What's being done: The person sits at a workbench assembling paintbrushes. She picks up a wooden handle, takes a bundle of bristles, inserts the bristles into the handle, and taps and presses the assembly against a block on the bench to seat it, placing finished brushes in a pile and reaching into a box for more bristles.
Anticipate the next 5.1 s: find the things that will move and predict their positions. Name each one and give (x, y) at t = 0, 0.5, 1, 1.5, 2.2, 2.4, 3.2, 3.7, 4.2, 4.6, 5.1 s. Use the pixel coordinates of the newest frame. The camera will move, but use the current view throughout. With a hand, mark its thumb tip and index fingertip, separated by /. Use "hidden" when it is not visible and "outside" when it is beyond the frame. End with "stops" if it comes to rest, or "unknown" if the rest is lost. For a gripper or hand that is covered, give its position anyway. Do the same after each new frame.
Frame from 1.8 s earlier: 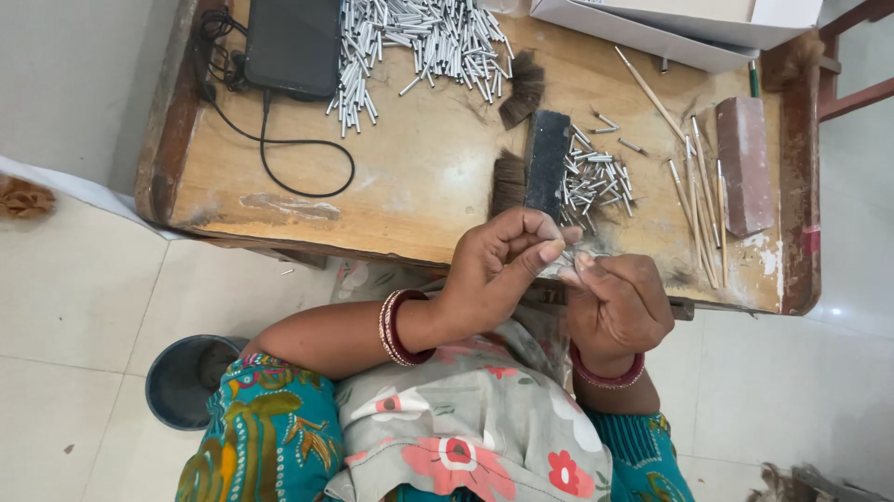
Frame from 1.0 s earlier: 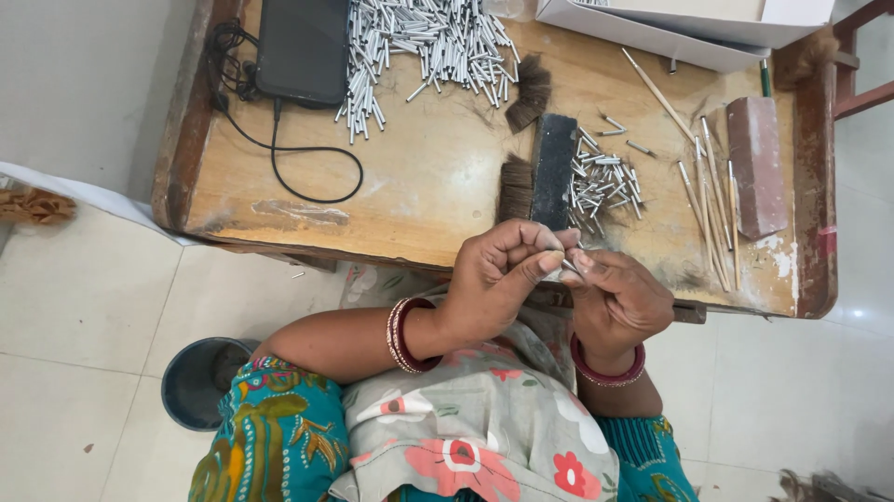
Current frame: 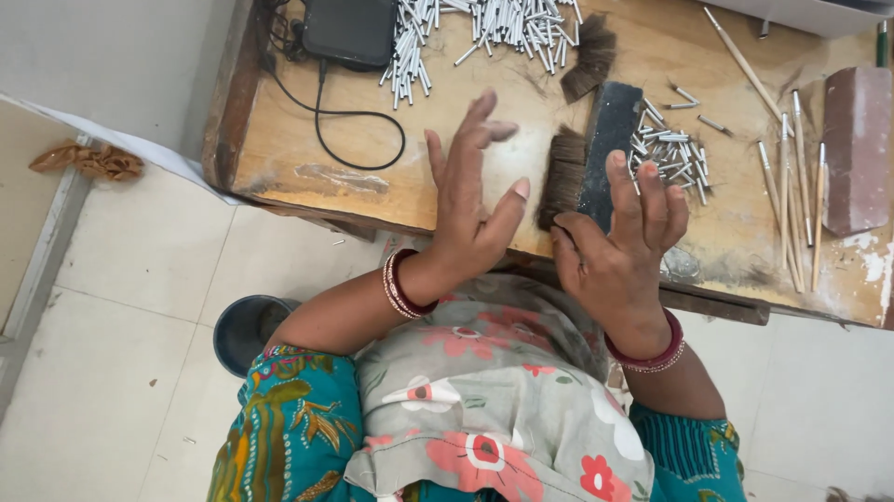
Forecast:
small tuft of brown bristles: hidden (561, 219) (620, 248) (618, 257) (647, 242) (645, 240) (639, 261) hidden hidden hidden hidden
metal ferrule with bristles: hidden hidden hidden hidden (632, 215) (630, 227) (627, 249) (622, 253) (547, 150) (536, 150) (540, 172)
left hand: (519, 187)/(511, 129) (549, 231)/(542, 219) (612, 247)/(594, 247) (608, 252)/(594, 250) (623, 215)/(628, 202) (616, 216)/(622, 215) (608, 241)/(616, 235) (609, 247)/(614, 248) (536, 148)/(524, 148) (533, 156)/(525, 145) (537, 177)/(531, 168)
right hand: (558, 225)/(565, 222) (572, 221)/(581, 214) (619, 255)/(634, 247) (616, 251)/(625, 249) (657, 250)/(658, 239) (660, 252)/(656, 239) (640, 254)/(662, 261) (623, 248)/(641, 252) (728, 94)/(734, 57) (651, 194)/(668, 137) (776, 207)/(815, 199)

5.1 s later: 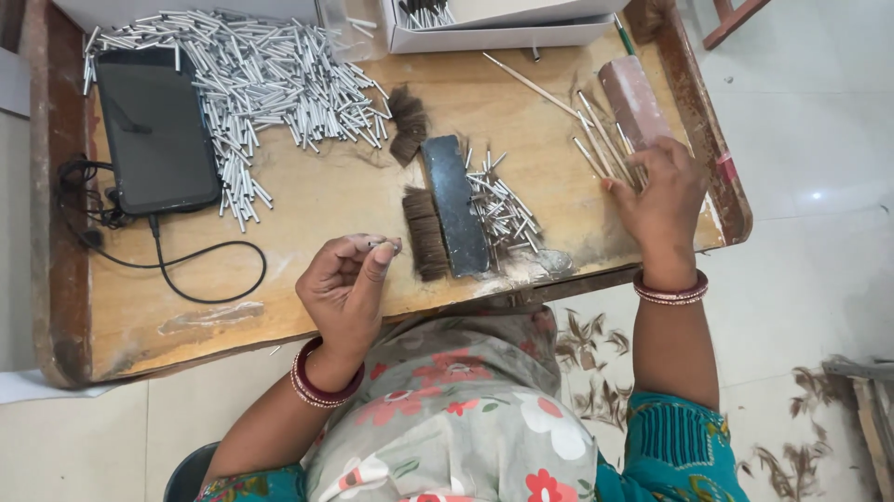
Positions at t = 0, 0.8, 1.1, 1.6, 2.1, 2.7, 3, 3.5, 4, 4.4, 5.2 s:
thin wooden stick tool: (603, 156) (454, 284) (450, 275) (475, 296) (496, 323) (514, 324) (555, 197) (535, 210) (470, 274) (466, 275) (498, 317)
metal ferrule with bristles: (383, 244) (370, 234) (370, 241) (337, 249) (435, 306) (458, 292) (475, 273) (504, 240) (534, 208) stops
metal ferrule with bristles: hidden hidden hidden hidden hidden hidden hidden (501, 220) (406, 240) (402, 246) (443, 296)
left hand: (382, 250)/(374, 244) (385, 234)/(390, 227) (384, 238)/(390, 231) (382, 250)/(386, 245) (436, 294)/(446, 291) (463, 299)/(464, 298) (401, 236)/(389, 211) (441, 242)/(441, 228) (404, 237)/(409, 231) (405, 246)/(409, 240) (439, 300)/(446, 290)
right hand: (607, 183)/(630, 166) (482, 287)/(488, 281) (483, 279)/(484, 271) (473, 291)/(479, 274) (463, 309)/(474, 293) (473, 312)/(479, 298) (543, 202)/(549, 192) (506, 211)/(539, 184) (482, 273)/(484, 260) (481, 273)/(480, 263) (471, 307)/(483, 290)

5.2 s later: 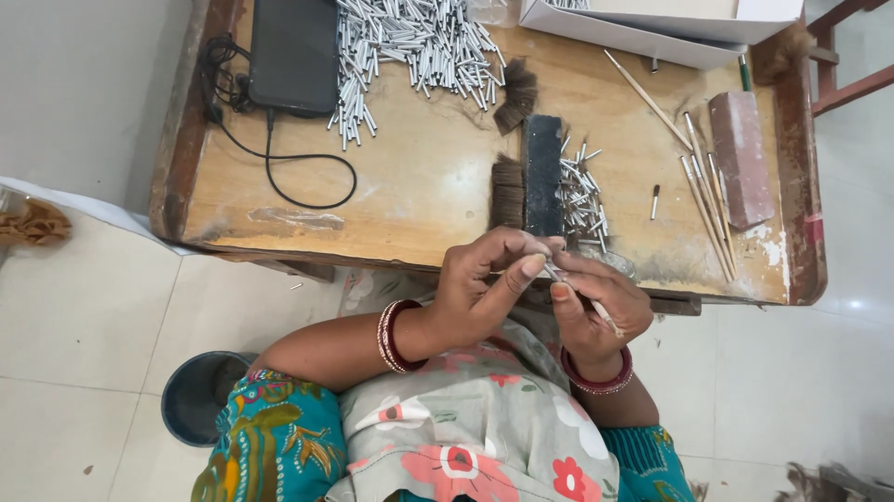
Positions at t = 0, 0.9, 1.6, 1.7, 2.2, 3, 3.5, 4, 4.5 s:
thin wooden stick tool: (587, 298) (594, 312) (611, 208) (642, 194) (580, 262) (576, 278) (600, 307) (604, 282) (604, 149)
metal ferrule with bristles: (543, 261) (560, 264) (602, 231) (609, 227) (642, 202) stops
metal ferrule with bristles: hidden hidden hidden hidden (520, 207) (524, 231) (549, 266) (570, 252) hidden
left hand: (538, 264)/(543, 258) (556, 279)/(552, 266) (513, 210)/(509, 190) (516, 208)/(512, 186) (526, 227)/(527, 218) (528, 235)/(530, 234) (535, 259)/(543, 257) (558, 259)/(558, 237) (501, 191)/(497, 168)
right hand: (555, 284)/(567, 273) (559, 290)/(563, 282) (619, 213)/(625, 208) (628, 205)/(636, 205) (566, 268)/(578, 239) (551, 273)/(569, 257) (562, 288)/(571, 277) (579, 257)/(584, 250) (599, 162)/(606, 155)

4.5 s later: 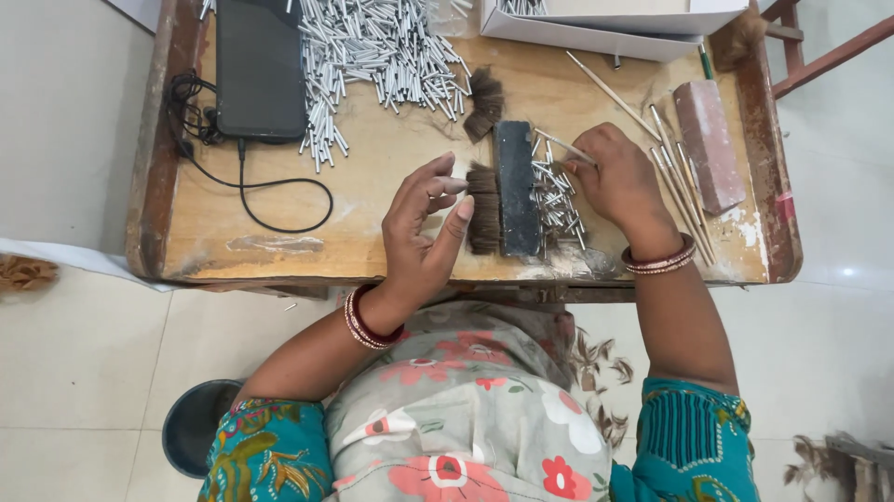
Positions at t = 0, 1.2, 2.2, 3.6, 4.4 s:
thin wooden stick tool: (573, 151) (532, 251) (567, 297) (604, 187) (542, 256)
metal ferrule with bristles: hidden (474, 215) (509, 272) hidden (591, 198)
metal ferrule with bristles: hidden hidden hidden (567, 187) (485, 210)
left hand: (468, 203)/(463, 181) (477, 219)/(487, 214) (497, 260)/(506, 260) (491, 220)/(484, 189) (487, 227)/(490, 224)
right hand: (569, 164)/(575, 156) (536, 255)/(541, 241) (528, 284)/(536, 274) (576, 193)/(584, 190) (541, 262)/(547, 239)

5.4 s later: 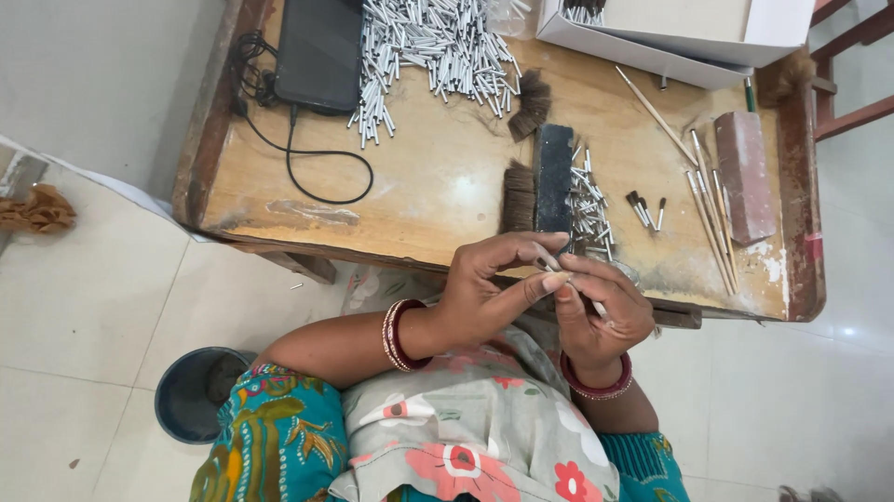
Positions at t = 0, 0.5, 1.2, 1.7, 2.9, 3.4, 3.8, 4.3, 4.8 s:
thin wooden stick tool: (587, 296) (591, 307) (633, 200) (633, 207) (582, 279) (599, 305) (594, 318) (617, 160) (625, 156)
metal ferrule with bristles: hidden hidden hidden (616, 203) (545, 246) (555, 274) (563, 263) hidden hidden
left hand: (548, 276)/(548, 269) (542, 271)/(550, 276) (518, 197)/(514, 167) (539, 226)/(541, 204) (538, 247)/(541, 244) (537, 263)/(547, 262) (559, 281)/(562, 278) (528, 202)/(524, 177) (524, 209)/(520, 185)
right hand: (559, 282)/(568, 273) (557, 290)/(569, 282) (623, 202)/(624, 196) (624, 205)/(631, 201) (558, 278)/(572, 262) (566, 293)/(574, 286) (561, 293)/(568, 282) (614, 166)/(620, 164) (609, 170)/(618, 166)

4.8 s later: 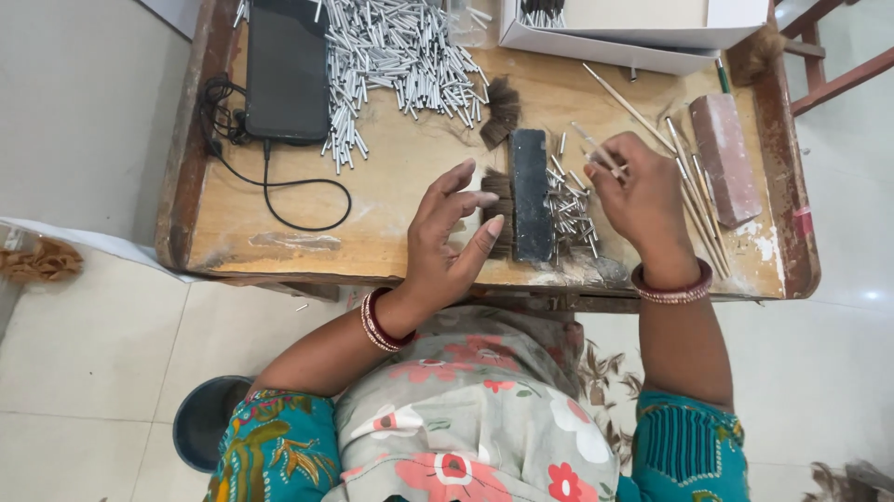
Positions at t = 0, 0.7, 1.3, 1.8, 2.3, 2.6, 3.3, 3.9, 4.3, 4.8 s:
thin wooden stick tool: (601, 153) (549, 260) (556, 285) (575, 303) (603, 309) (653, 204) (606, 175) (582, 148) (594, 237) (573, 264)
dark rectangular block: (531, 195) (531, 195) (531, 195) (531, 195) (531, 195) (539, 154) (526, 160) (528, 175) (516, 175) (516, 175)
metal ferrule with bristles: (585, 158) (496, 213) (510, 249) (529, 277) (559, 264) hidden hidden hidden hidden hidden
metal ferrule with bristles: hidden hidden hidden hidden hidden hidden hidden hidden (567, 227) (543, 218)
left hand: (497, 219)/(490, 197) (491, 217)/(499, 214) (512, 257)/(510, 253) (511, 268)/(519, 271) (548, 283)/(546, 255) (583, 262)/(592, 147) (550, 251)/(567, 167) (558, 214)/(561, 183) (559, 225)/(563, 213) (541, 227)/(550, 234)
right hand: (586, 169)/(595, 165) (548, 262)/(556, 251) (531, 283)/(549, 268) (544, 296)/(551, 285) (568, 278)/(572, 272) (638, 211)/(651, 203) (598, 194)/(607, 189) (589, 161)/(600, 152) (572, 215)/(607, 197) (563, 231)/(566, 233)

